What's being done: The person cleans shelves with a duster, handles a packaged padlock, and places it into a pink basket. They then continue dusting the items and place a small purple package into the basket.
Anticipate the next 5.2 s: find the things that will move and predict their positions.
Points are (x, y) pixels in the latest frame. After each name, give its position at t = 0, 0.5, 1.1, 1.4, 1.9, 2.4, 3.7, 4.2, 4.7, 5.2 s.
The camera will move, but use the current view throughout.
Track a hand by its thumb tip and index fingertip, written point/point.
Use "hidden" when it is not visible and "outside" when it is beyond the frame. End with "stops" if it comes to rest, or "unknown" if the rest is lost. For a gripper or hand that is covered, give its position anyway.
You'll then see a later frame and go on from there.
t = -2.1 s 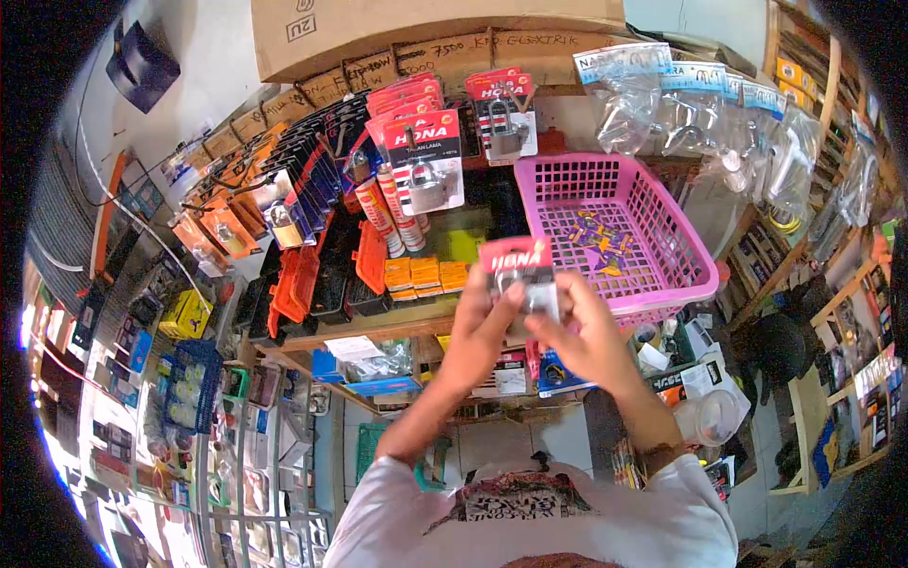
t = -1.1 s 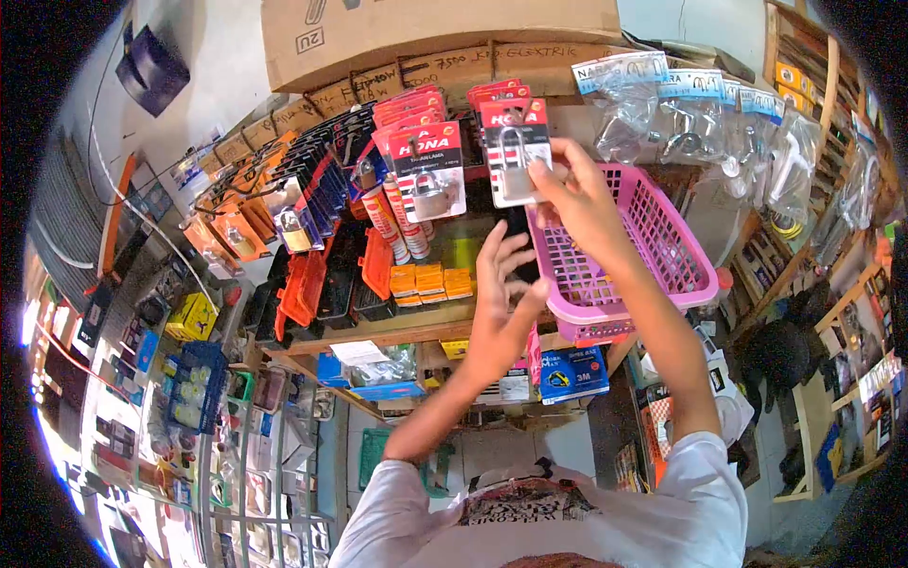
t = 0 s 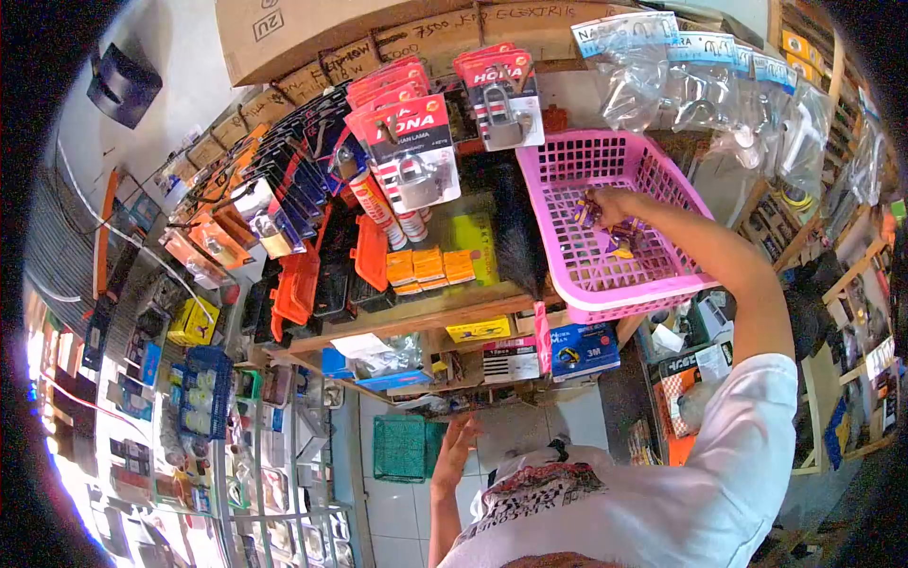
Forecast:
purple brass padlock pack: (589, 212) (592, 255) (508, 417) (471, 425) (426, 455) (389, 474) (306, 490) (297, 501) (308, 497) (308, 500)
black feather duster with pink handle: (522, 248) (522, 248) (522, 248) (522, 248) (501, 258) (528, 326) (386, 469) (381, 471) (376, 459) (376, 455)
left hand: (467, 426)/(472, 415) (491, 419)/(496, 407) (482, 395)/(508, 387) (444, 404)/(461, 396) (392, 450)/(413, 431) (358, 485)/(373, 449) (290, 502)/(300, 470) (282, 507)/(288, 476) stops
right hand: (599, 226)/(589, 203) (611, 287)/(605, 252) (557, 394)/(553, 389) (551, 337)/(538, 338) (522, 304)/(517, 319) (533, 408)/(542, 422) (469, 455)/(475, 458) (464, 458)/(467, 460) (458, 451)/(474, 455) (461, 453)/(464, 455)

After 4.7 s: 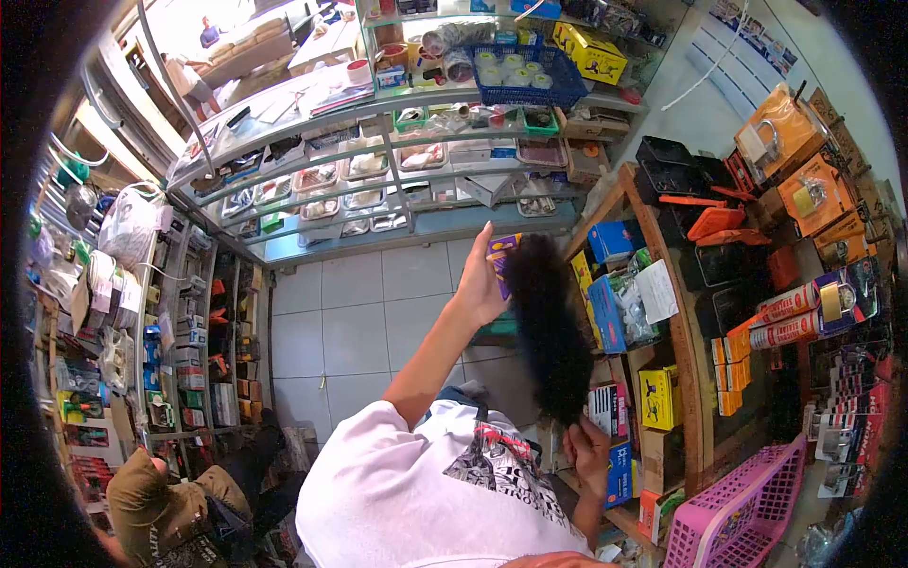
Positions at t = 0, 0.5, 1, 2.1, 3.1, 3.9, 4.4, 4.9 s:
purple brass padlock pack: (504, 261) (499, 262) (512, 253) (488, 250) hidden hidden hidden hidden
black feather duster with pink handle: (550, 331) (553, 329) (541, 339) (498, 341) (523, 338) (558, 332) (548, 340) (544, 340)
left hand: (485, 223)/(535, 237) (484, 225)/(532, 237) (483, 230)/(533, 240) (464, 231)/(517, 247) (489, 229)/(536, 247) (526, 259)/(567, 277) (523, 274)/(568, 290) (539, 288)/(571, 298)
right hand: (574, 427)/(569, 443) (571, 428)/(564, 428) (564, 438)/(559, 440) (549, 431)/(543, 436) (556, 438)/(559, 420) (569, 432)/(562, 444) (562, 432)/(554, 449) (558, 435)/(553, 446)

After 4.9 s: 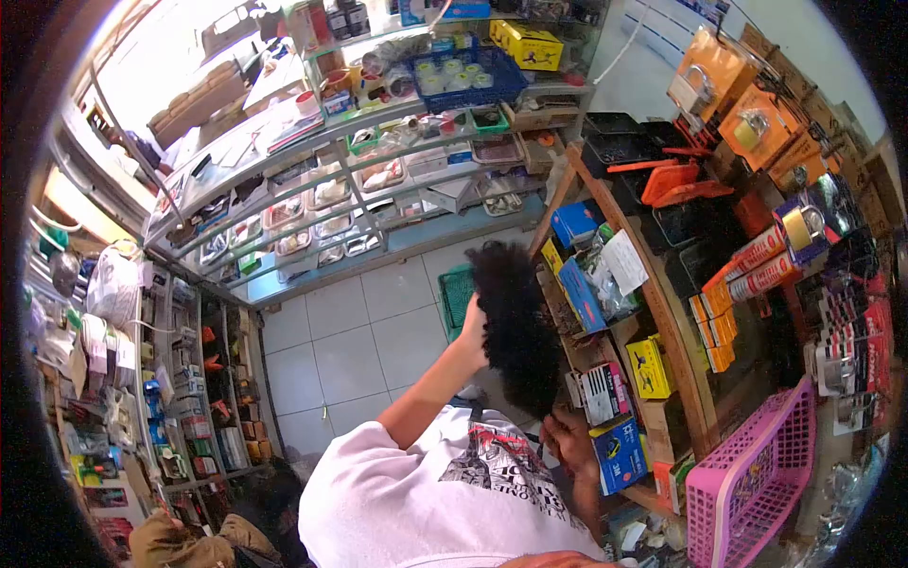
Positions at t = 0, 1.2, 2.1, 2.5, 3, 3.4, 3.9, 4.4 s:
purple brass padlock pack: hidden hidden (458, 269) (471, 267) (472, 263) (481, 263) stops
black feather duster with pink handle: (516, 329) (518, 343) (515, 349) (509, 357) (526, 344) (517, 350) (509, 355) (519, 345)
left hand: (496, 278)/(531, 282) (454, 247)/(506, 254) (433, 247)/(479, 244) (445, 242)/(492, 240) (444, 239)/(494, 239) (457, 241)/(508, 245) stops
right hand: (548, 420)/(544, 432) (558, 433)/(559, 440) (561, 438)/(565, 450) (565, 437)/(570, 450) (564, 436)/(569, 446) stops

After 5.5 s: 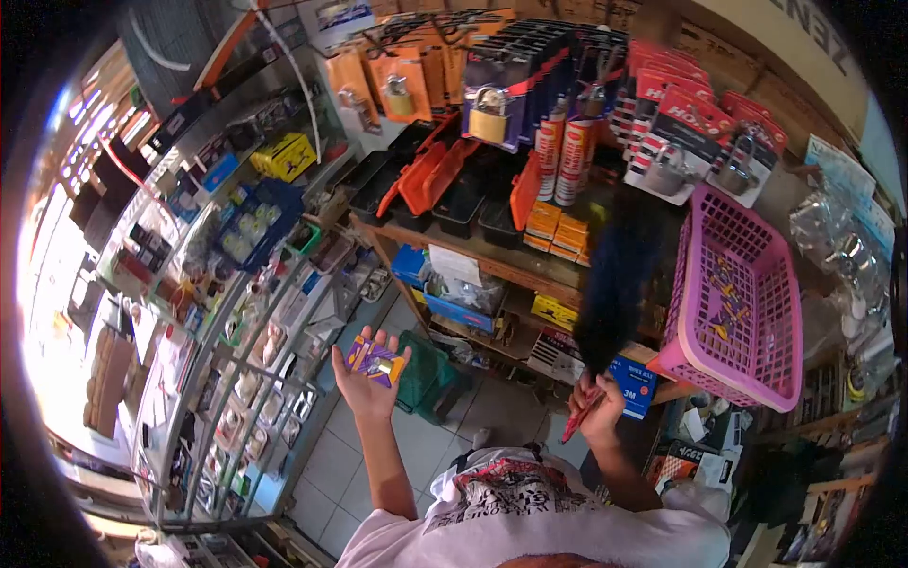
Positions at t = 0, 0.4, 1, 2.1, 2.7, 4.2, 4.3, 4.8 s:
purple brass padlock pack: (376, 362) (393, 359) (491, 350) (777, 192) (745, 152) stops
black feather duster with pink handle: (617, 291) (651, 260) stops
purple brass padlock pack: (733, 311) (733, 311) (733, 311) hidden hidden (724, 313) (726, 316) (663, 398)
left hand: (335, 347)/(367, 329) (354, 336)/(389, 322) (464, 317)/(498, 321) (764, 241)/(766, 208) (684, 364)/(712, 303) (505, 379)/(516, 375) (503, 379)/(514, 375) (552, 389)/(573, 391)
right hand: (604, 377)/(598, 379) (630, 318)/(629, 311) (624, 414)/(631, 412) (799, 238)/(782, 237) (761, 186)/(747, 199) (724, 327)/(735, 308) (732, 318)/(743, 305) (699, 417)/(697, 397)

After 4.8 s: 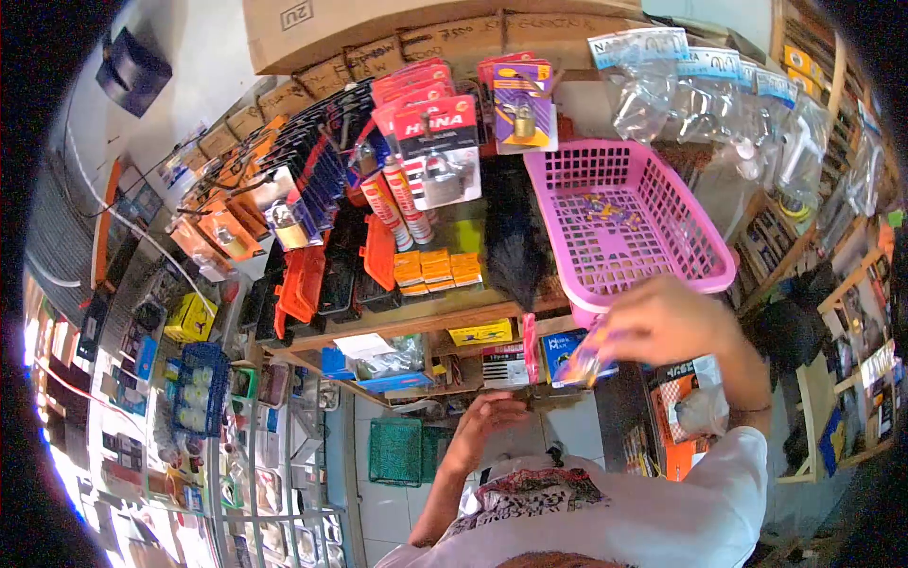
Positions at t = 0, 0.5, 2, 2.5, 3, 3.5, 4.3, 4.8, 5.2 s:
purple brass padlock pack: (522, 105) (522, 105) (522, 105) (522, 105) (520, 106) (580, 118) (568, 93) (561, 88) (565, 84)
black feather duster with pink handle: (515, 253) (515, 253) (460, 363) (443, 401) (424, 414) (432, 401) (426, 406) stops
purple brass padlock pack: (586, 356) (523, 420) hidden hidden hidden hidden hidden hidden hidden
left hand: (484, 406)/(509, 396) (492, 400)/(546, 412) (452, 383)/(472, 368) (470, 394)/(493, 381) (448, 407)/(470, 390) (459, 398)/(481, 390) (455, 402)/(475, 392) stops
right hand: (610, 360)/(599, 343) (550, 383)/(557, 367) (533, 447)/(530, 447) (555, 174)/(549, 153) (543, 127)/(537, 122) (616, 142)/(597, 132) (579, 103)/(574, 104) (576, 107)/(572, 106) (624, 165)/(626, 134)

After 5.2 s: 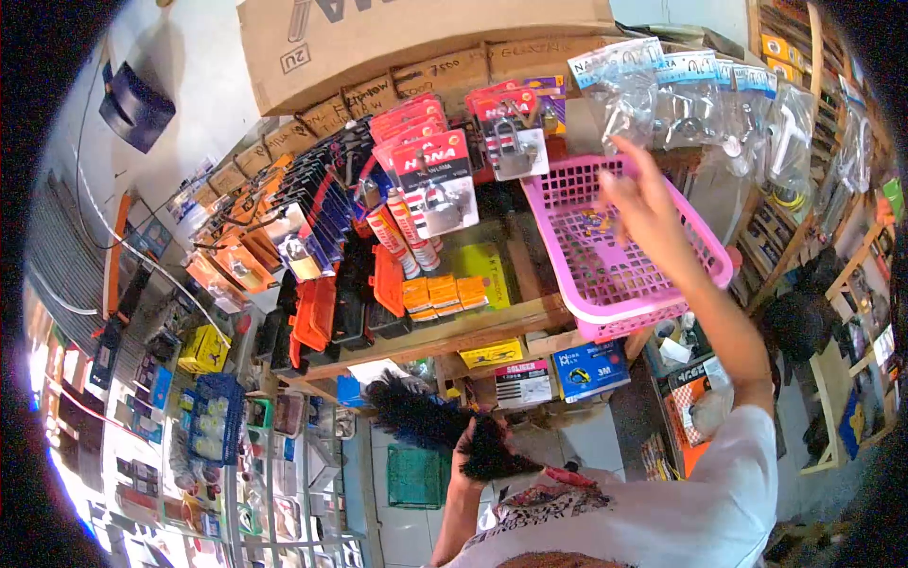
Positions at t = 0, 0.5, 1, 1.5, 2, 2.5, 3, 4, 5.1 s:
black feather duster with pink handle: (444, 426) (451, 413) (468, 424) (476, 435) (498, 448) (550, 457) (590, 439) (602, 467) (596, 446)
purple brass padlock pack: hidden hidden hidden hidden (440, 408) (480, 411) (529, 412) (607, 418) hidden
left hand: (469, 424)/(486, 413) (451, 407)/(470, 388) (380, 403)/(405, 383) (418, 392)/(441, 386) (417, 408)/(449, 399) (466, 425)/(500, 411) (498, 406)/(541, 384) (552, 424)/(612, 406) (548, 417)/(598, 393)
right hand: (609, 179)/(610, 148) (529, 475)/(537, 468) (542, 476)/(542, 459) (527, 472)/(526, 464) (568, 480)/(560, 468) (620, 489)/(610, 475) (646, 492)/(642, 474) (662, 514)/(657, 501) (646, 509)/(643, 497)

